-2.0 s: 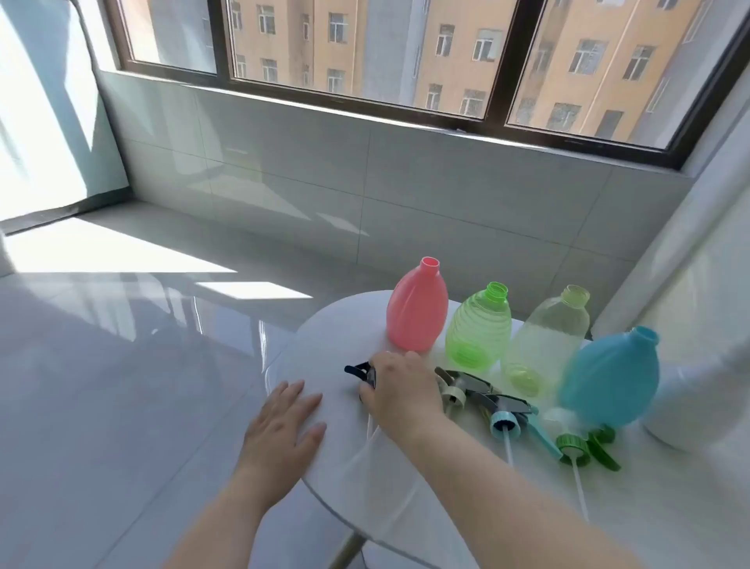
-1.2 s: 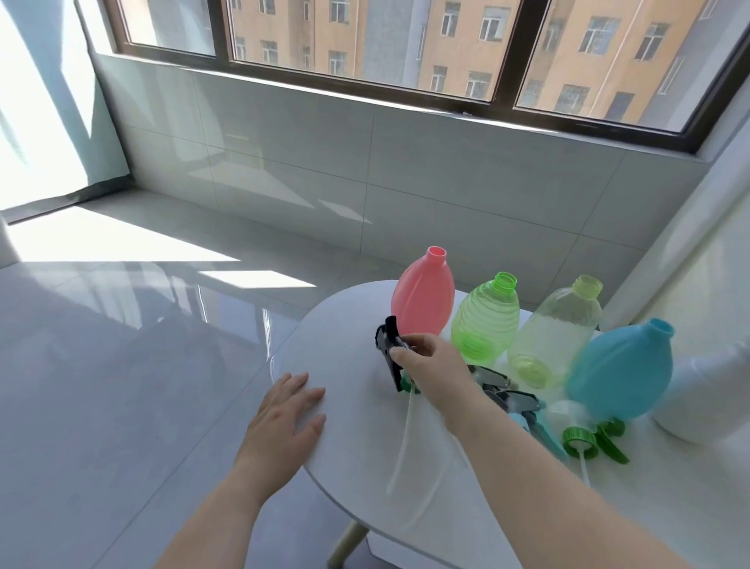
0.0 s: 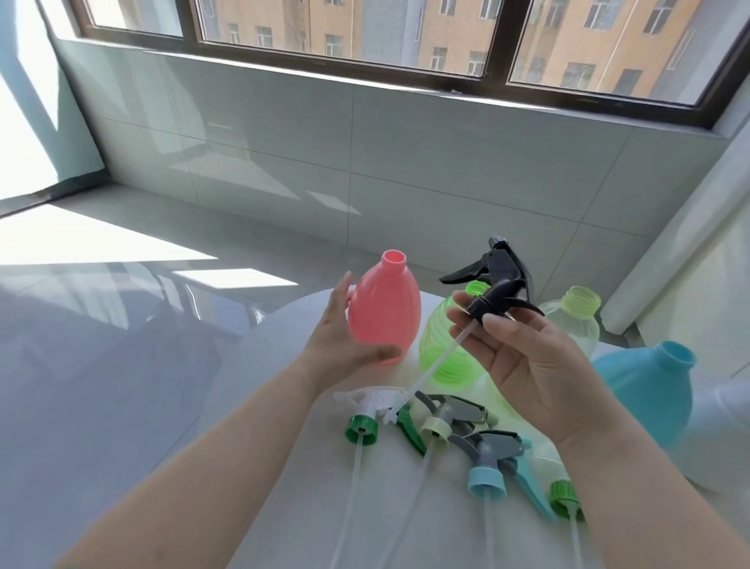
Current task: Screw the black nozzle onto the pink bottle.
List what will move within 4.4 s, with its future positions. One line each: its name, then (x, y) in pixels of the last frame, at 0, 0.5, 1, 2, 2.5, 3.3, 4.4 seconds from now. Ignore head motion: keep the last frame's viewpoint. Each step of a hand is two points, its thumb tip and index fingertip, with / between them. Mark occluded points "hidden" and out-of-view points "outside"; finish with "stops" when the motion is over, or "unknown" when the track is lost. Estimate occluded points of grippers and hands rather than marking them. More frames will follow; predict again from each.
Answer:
pink bottle: (384, 307) (372, 296) (257, 405) (279, 404) (283, 420) (270, 431) (282, 425)
black spray nozzle: (498, 279) (563, 262) (533, 188) (283, 293) (294, 314) (295, 314) (328, 322)
left hand: (399, 349)/(350, 270) (394, 337)/(351, 270) (303, 457)/(231, 347) (323, 442)/(243, 350) (320, 441)/(262, 353) (287, 469)/(270, 352) (316, 461)/(281, 359)
right hand: (486, 325)/(473, 295) (538, 301)/(528, 272) (493, 211)/(498, 197) (276, 357)/(263, 343) (273, 375)/(274, 344) (280, 376)/(262, 359) (278, 367)/(287, 330)

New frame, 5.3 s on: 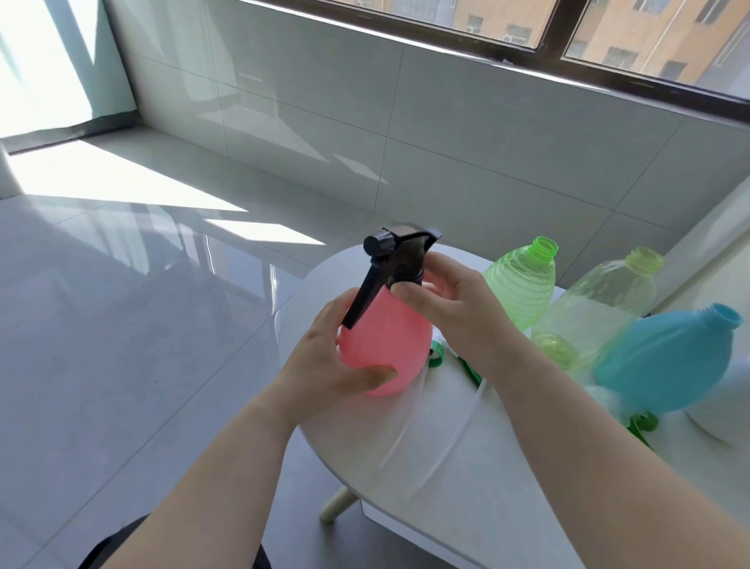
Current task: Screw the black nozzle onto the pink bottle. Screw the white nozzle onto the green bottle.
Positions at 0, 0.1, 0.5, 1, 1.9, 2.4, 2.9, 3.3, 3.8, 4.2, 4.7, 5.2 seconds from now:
pink bottle: (387, 338) (386, 337) (387, 334) (386, 330) (389, 331) (408, 250) (413, 266) (414, 260) stops
black spray nozzle: (397, 256) (397, 252) (394, 246) (394, 237) (386, 231) (463, 162) (446, 180) stops
white spray nozzle with dark green trigger: (437, 353) (437, 353) (437, 353) (437, 353) (437, 353) (437, 353) (437, 353) (437, 353) (429, 337) (478, 318) outside outside
left hand: (393, 372)/(375, 290) (392, 372)/(374, 286) (398, 376)/(373, 284) (407, 373)/(362, 294) (406, 377)/(363, 286) (365, 339)/(356, 294) (369, 347)/(364, 310) (370, 347)/(364, 312) (370, 355)/(366, 319) (379, 356)/(376, 323) (506, 309)/(500, 280) (552, 314)/(496, 230)
right hand: (382, 288)/(379, 256) (385, 284)/(385, 264) (371, 278)/(382, 277) (367, 263)/(383, 283) (365, 278)/(374, 279) (416, 189)/(441, 188) (399, 217)/(430, 198) (444, 245)/(459, 231) (413, 339)/(441, 356) (467, 324)/(464, 337) (659, 388)/(670, 364) outside/(737, 366)

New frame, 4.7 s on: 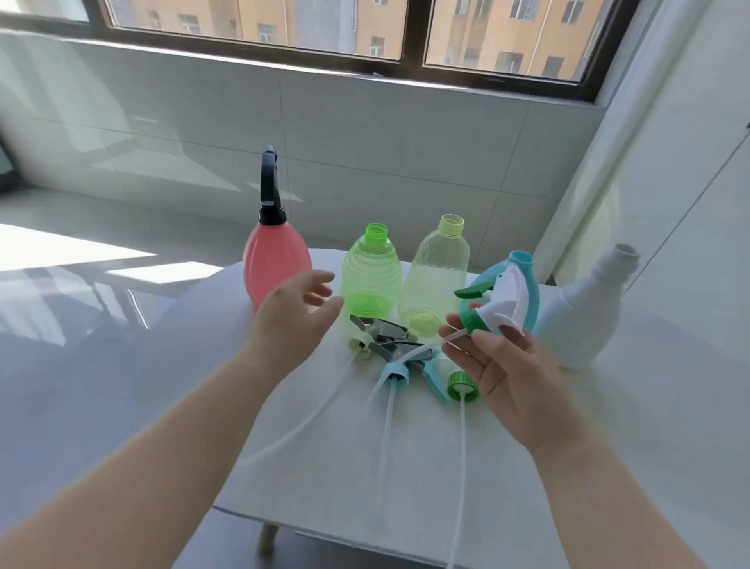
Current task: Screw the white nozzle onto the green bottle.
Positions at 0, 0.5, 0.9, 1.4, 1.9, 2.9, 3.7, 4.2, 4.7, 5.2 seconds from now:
green ribbed bottle: (370, 275) (376, 272) (375, 255) (236, 352) (229, 350) (242, 342) (249, 344) (249, 344) (249, 346) (247, 354)
white spray nozzle with dark green trigger: (500, 303) (556, 297) (540, 304) (485, 284) (354, 171) (212, 247) (223, 249) (216, 249) (235, 251) (254, 252)
left hand: (338, 293)/(334, 268) (402, 290)/(342, 224) (394, 275)/(348, 226) (262, 382)/(214, 298) (257, 385)/(209, 316) (278, 371)/(218, 318) (275, 378)/(225, 320) (275, 378)/(223, 319) (277, 378)/(227, 319) (285, 382)/(232, 320)
right hand: (462, 332)/(460, 309) (524, 324)/(508, 298) (514, 328)/(498, 308) (461, 293)/(456, 288) (349, 202)/(345, 193) (231, 303)/(226, 282) (238, 305)/(229, 282) (243, 303)/(227, 270) (229, 305)/(255, 266) (231, 290)/(266, 272)

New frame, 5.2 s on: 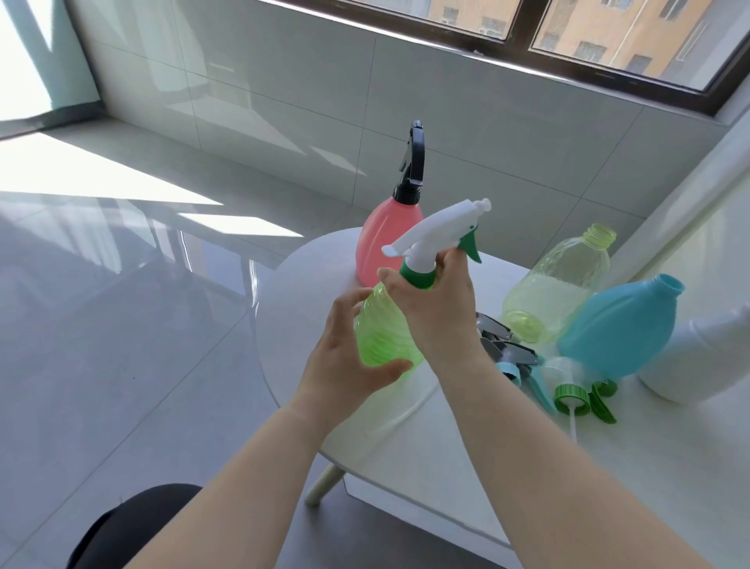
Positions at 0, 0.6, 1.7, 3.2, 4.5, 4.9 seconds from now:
green ribbed bottle: (386, 330) (384, 325) (394, 310) (401, 318) (452, 265) (452, 263)
white spray nozzle with dark green trigger: (435, 235) (433, 235) (478, 238) (487, 228) (492, 185) (489, 187)
left hand: (410, 362)/(381, 295) (410, 359)/(378, 296) (401, 364)/(363, 273) (408, 373)/(368, 286) (391, 352)/(384, 314) (391, 354)/(384, 316)
right hand: (380, 265)/(416, 253) (380, 269)/(419, 260) (423, 256)/(425, 251) (434, 251)/(434, 259) (456, 204)/(471, 205) (454, 215)/(478, 206)

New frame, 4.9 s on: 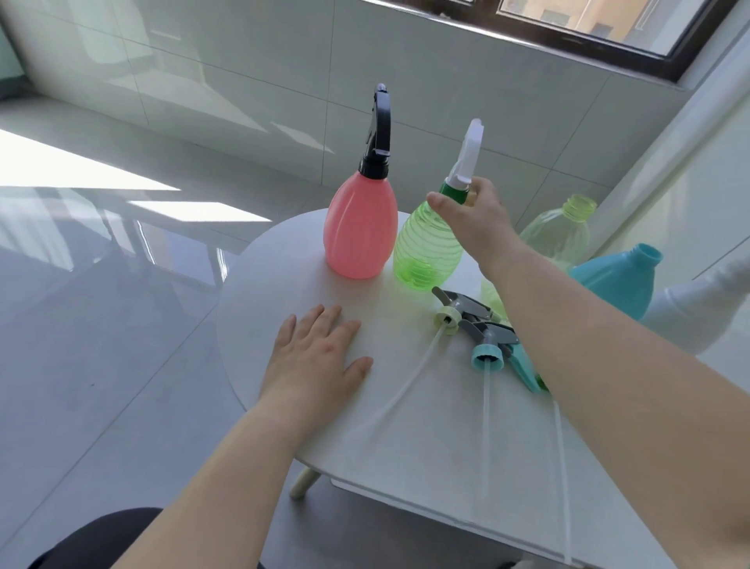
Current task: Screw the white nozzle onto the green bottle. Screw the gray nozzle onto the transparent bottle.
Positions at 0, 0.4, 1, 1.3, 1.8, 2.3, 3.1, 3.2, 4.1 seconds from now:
transparent yellowish bottle: (553, 239) (553, 239) (553, 239) (553, 239) (553, 239) (553, 239) (542, 259) (554, 256) (412, 337)
gray spray nozzle with pale green trigger: (459, 309) (459, 309) (447, 299) (447, 283) (545, 262) outside outside outside outside
left hand: (369, 344)/(359, 303) (368, 347)/(359, 305) (367, 351)/(360, 309) (366, 351)/(359, 309) (364, 362)/(360, 321) (500, 315)/(518, 298) (567, 273)/(531, 220) (574, 275)/(546, 220) (439, 376)/(416, 297)
right hand: (429, 190)/(454, 180) (462, 264)/(474, 254) (430, 305)/(464, 297) (442, 294)/(460, 286) (547, 291)/(537, 276) (728, 326)/(703, 311) (736, 339)/(734, 318) outside/(733, 311) outside

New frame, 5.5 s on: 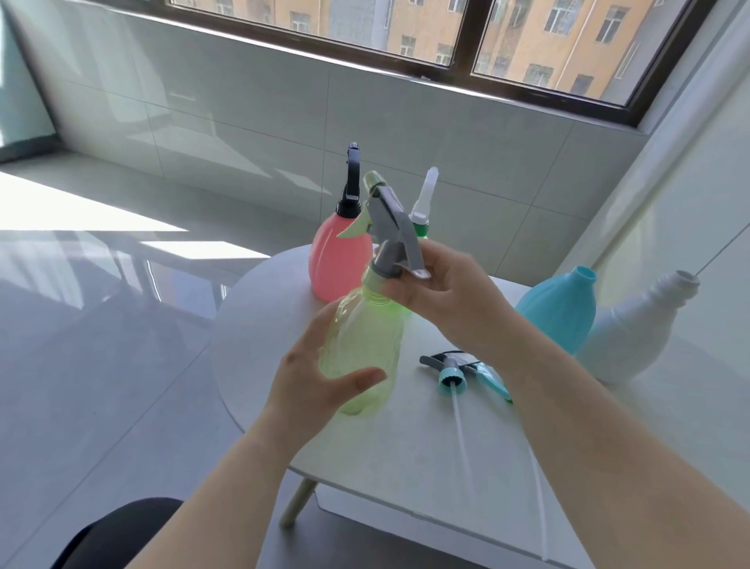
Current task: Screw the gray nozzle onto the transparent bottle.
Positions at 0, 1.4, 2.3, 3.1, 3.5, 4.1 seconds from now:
transparent yellowish bottle: (362, 348) (386, 339) (396, 333) stops
gray spray nozzle with pale green trigger: (389, 229) (420, 238) (425, 231) stops
left hand: (386, 374)/(358, 299) (407, 387)/(373, 295) (414, 369)/(376, 292) (413, 372)/(375, 293) stops
right hand: (371, 283)/(378, 276) (377, 288)/(374, 268) (395, 275)/(401, 269) (378, 272)/(416, 251) (384, 277)/(417, 262) (395, 277)/(411, 255)

